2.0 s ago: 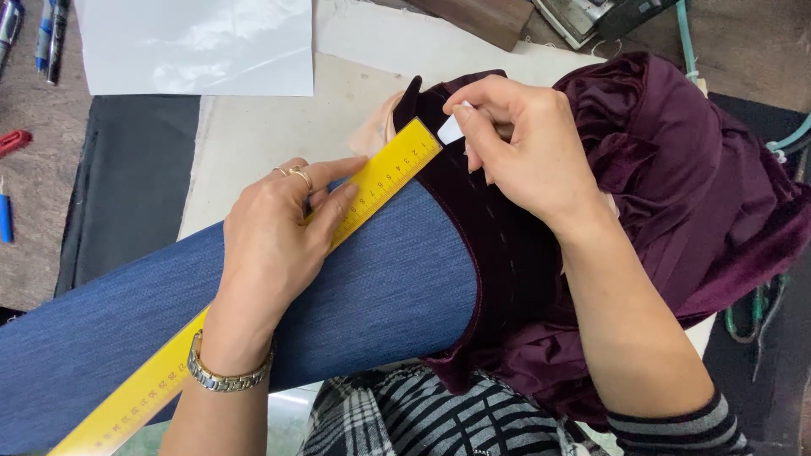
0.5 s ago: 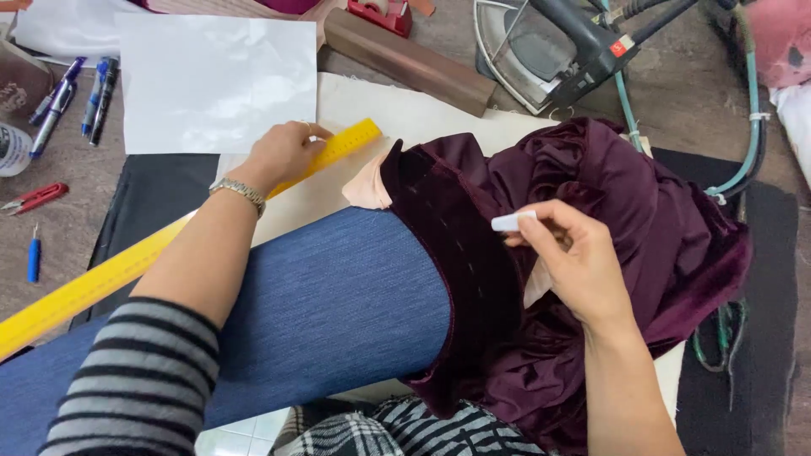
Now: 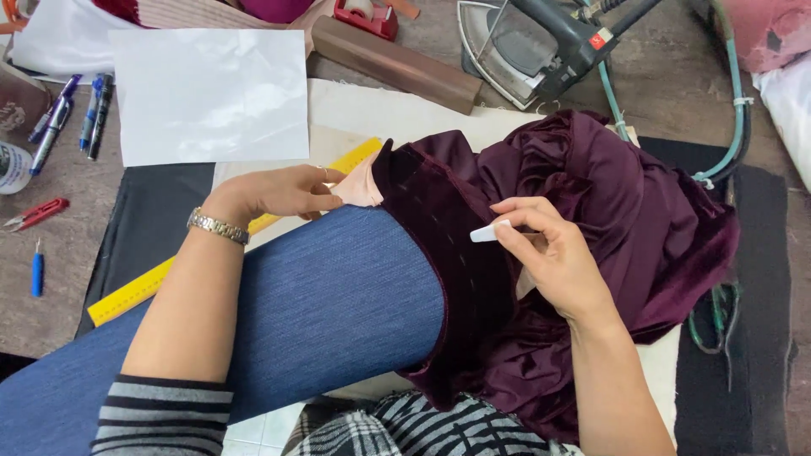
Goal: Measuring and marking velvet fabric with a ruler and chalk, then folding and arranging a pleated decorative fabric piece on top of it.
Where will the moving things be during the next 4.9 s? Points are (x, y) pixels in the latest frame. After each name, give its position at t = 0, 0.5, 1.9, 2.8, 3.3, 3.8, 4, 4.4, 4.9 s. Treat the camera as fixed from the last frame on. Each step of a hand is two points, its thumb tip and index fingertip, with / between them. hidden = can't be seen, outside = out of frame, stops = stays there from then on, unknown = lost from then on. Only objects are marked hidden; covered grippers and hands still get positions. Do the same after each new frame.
white tailor's chalk: (488, 233) (486, 243) (471, 264) (515, 222) (453, 103) (533, 85) (620, 137) (748, 392) (670, 262)
burgundy velvet garment: (564, 260) (564, 260) (563, 278) (556, 277) (560, 268) (557, 272) (571, 281) (587, 294) (610, 326)
peach pleated fabric bow: (359, 187) (361, 179) (377, 148) (386, 150) (417, 150) (492, 140) (546, 173) (607, 305) (562, 249)
left hand: (345, 201)/(349, 183) (363, 187)/(370, 188) (348, 166)/(381, 103) (373, 182)/(374, 122) (408, 151)/(420, 139) (427, 178)/(431, 119) (435, 197)/(439, 157) (478, 212)/(490, 210) (446, 216)/(461, 214)
right hand: (496, 230)/(489, 227) (492, 239)/(487, 240) (481, 261)/(475, 262) (518, 217)/(508, 220) (467, 89)/(455, 100) (554, 72)/(550, 92) (635, 126)/(623, 145) (783, 383)/(734, 381) (700, 253)/(664, 251)

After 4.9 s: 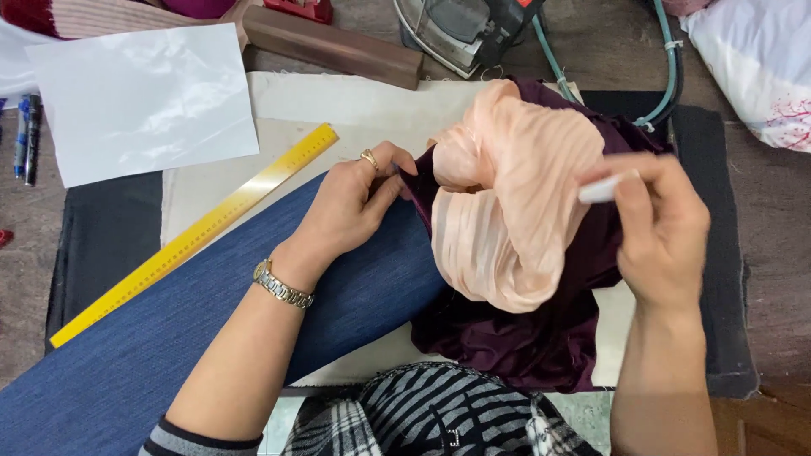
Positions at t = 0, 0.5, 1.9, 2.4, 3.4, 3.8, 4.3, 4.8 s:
white tailor's chalk: (604, 187) (535, 130) (528, 286) (520, 307) (492, 300) (481, 298) hidden hidden
burgundy velvet garment: (570, 266) (555, 254) (562, 224) (554, 221) stops
peach pleated fabric bow: (513, 196) (495, 172) (520, 189) (507, 181) (505, 180) (506, 180) (506, 183) (508, 206)
left hand: (398, 180)/(411, 175) (404, 176)/(406, 162) (358, 162)/(374, 144) (320, 193)/(331, 170) (424, 229)/(428, 224) (376, 203)/(385, 198) (378, 187)/(391, 187) (362, 202)/(394, 185)
right hand: (627, 172)/(599, 179) (550, 113)/(544, 118) (526, 285)/(518, 292) (522, 301)/(519, 302) (488, 301)/(488, 303) (481, 291)/(484, 293) (468, 281)/(474, 293) (470, 337)/(474, 343)

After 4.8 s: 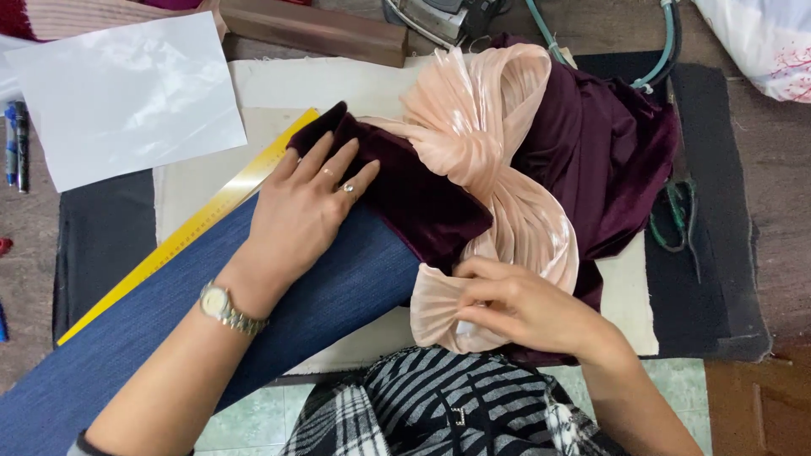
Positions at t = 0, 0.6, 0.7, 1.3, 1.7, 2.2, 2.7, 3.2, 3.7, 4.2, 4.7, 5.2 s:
yellow ruler: (194, 225) (194, 225) (194, 225) (194, 225) (194, 225) (194, 225) (194, 225) (194, 225) (220, 210) (185, 133) (250, 327) (268, 342)
white tailor's chalk: hidden (476, 237) (481, 233) (492, 197) (488, 206) (480, 211) (478, 217) (476, 221) (495, 208) (480, 261) (460, 302) (499, 230)
burgundy velvet garment: (539, 190) (538, 182) (537, 179) (539, 173) stops
peach pleated fabric bow: (492, 177) (487, 170) (486, 170) (488, 164) (488, 166) (485, 163) stops
left hand: (343, 185)/(374, 164) (433, 250)/(455, 200) (441, 263)/(458, 204) (446, 282)/(450, 269) (424, 297)/(424, 288) (413, 237)/(417, 176) (444, 303)/(459, 232) (257, 127)/(254, 103) (282, 173)/(266, 144) (219, 91)/(221, 77) (375, 267)/(386, 225) (371, 277)/(379, 241)
right hand: (460, 314)/(465, 320) (478, 216)/(477, 229) (482, 215)/(479, 225) (503, 192)/(498, 198) (499, 196)/(491, 198) (487, 202)/(482, 209) (483, 206)/(474, 215) (484, 208)/(472, 218) (505, 198)/(499, 204) (486, 252)/(473, 255) (459, 303)/(457, 301) (509, 226)/(507, 216)

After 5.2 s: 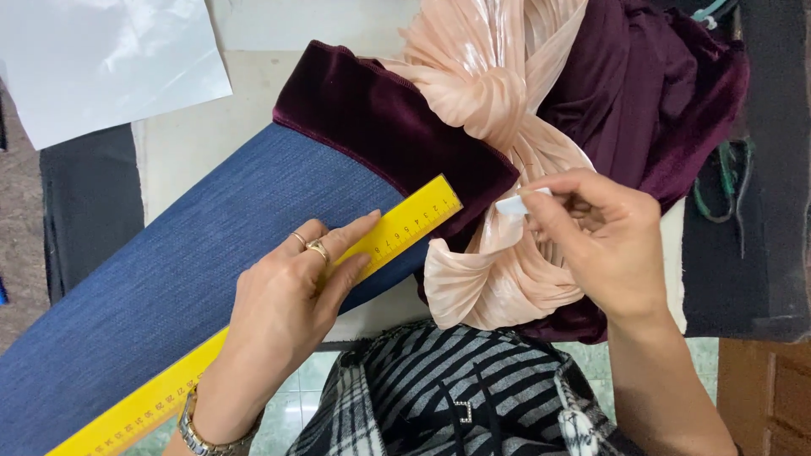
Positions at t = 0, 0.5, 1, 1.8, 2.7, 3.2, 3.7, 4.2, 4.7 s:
white tailor's chalk: (516, 204) (485, 203) (481, 198) (473, 213) (470, 179) (464, 177) (459, 175) (447, 173) (458, 154)
left hand: (361, 258)/(371, 216) (359, 263)/(368, 219) (360, 262)/(368, 219) (360, 263)/(369, 218) (346, 262)/(355, 219) (344, 252)/(354, 211) (342, 251)/(354, 208) (347, 252)/(354, 208) (322, 240)/(330, 198)
right hand: (527, 199)/(526, 187) (492, 199)/(487, 192) (486, 194)/(479, 190) (479, 196)/(471, 209) (478, 175)/(467, 168) (471, 176)/(461, 162) (467, 169)/(453, 162) (452, 160)/(441, 161) (464, 141)/(453, 133)

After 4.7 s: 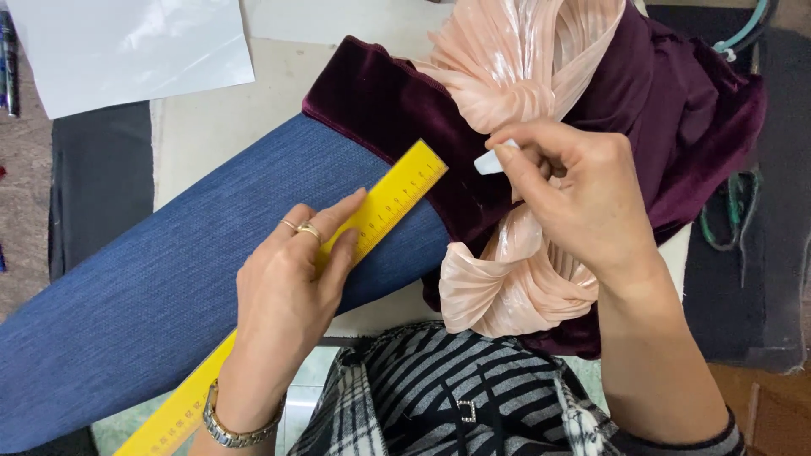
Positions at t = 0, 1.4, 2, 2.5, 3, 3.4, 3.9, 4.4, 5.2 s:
yellow ruler: (260, 319) (258, 320) (254, 317) (261, 317) (261, 317) (252, 306) (250, 308) (250, 308) (233, 294)
white tailor's chalk: (492, 161) (452, 157) (439, 126) (434, 130) (426, 133) (438, 115) (400, 97) (393, 104) (389, 88)
left hand: (346, 234)/(357, 194) (350, 234)/(358, 195) (333, 229)/(340, 187) (337, 227)/(343, 187) (336, 231)/(344, 189) (310, 214)/(314, 174) (312, 211)/(316, 172) (316, 210)/(319, 173) (282, 197)/(286, 159)
right hand: (499, 149)/(489, 140) (453, 139)/(442, 142) (443, 117)/(430, 113) (437, 118)/(425, 120) (425, 116)/(417, 126) (439, 92)/(432, 114) (399, 79)/(393, 91) (389, 84)/(386, 98) (388, 62)/(385, 81)

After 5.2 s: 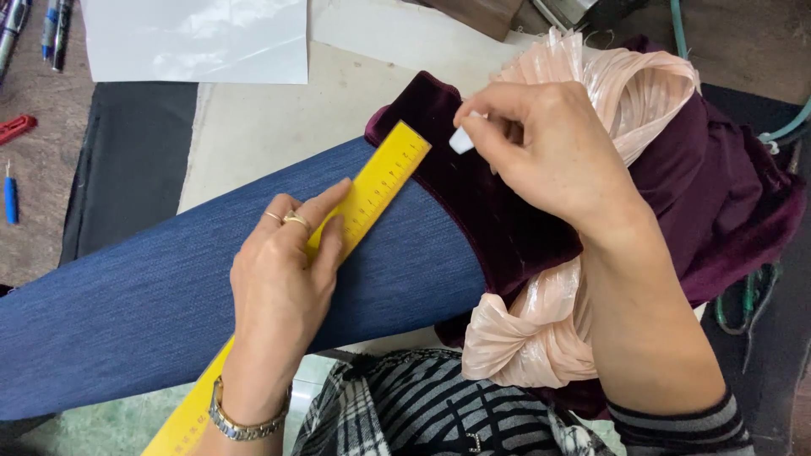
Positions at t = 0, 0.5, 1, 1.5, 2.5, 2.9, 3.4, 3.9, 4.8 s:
yellow ruler: (266, 312) (265, 309) (265, 309) (263, 310) (227, 162) stops
white tailor's chalk: (463, 139) (435, 132) (434, 130) (439, 143) (510, 118) (536, 134) (608, 214) (551, 257) (527, 300)
burgundy velvet garment: (640, 203) (640, 203) (640, 203) (640, 203) (628, 235) (627, 233) (628, 225) (620, 216) (628, 216)
peach pleated fabric bow: (589, 111) (589, 111) (589, 111) (589, 111) (583, 205) (577, 211) (573, 238) (589, 222) (589, 222)
left hand: (333, 222)/(342, 185) (339, 224)/(343, 183) (339, 222)/(344, 184) (340, 223)/(344, 183) (410, 187)/(415, 110) (469, 232)/(480, 220) (498, 278)/(503, 267) (410, 142)/(428, 127) (478, 32)/outside
right hand: (469, 116)/(458, 131) (438, 116)/(428, 122) (437, 114)/(427, 120) (450, 125)/(430, 136) (528, 112)/(525, 119) (550, 129)/(550, 131) (634, 210)/(620, 213) (573, 252)/(555, 257) (544, 301)/(533, 312)

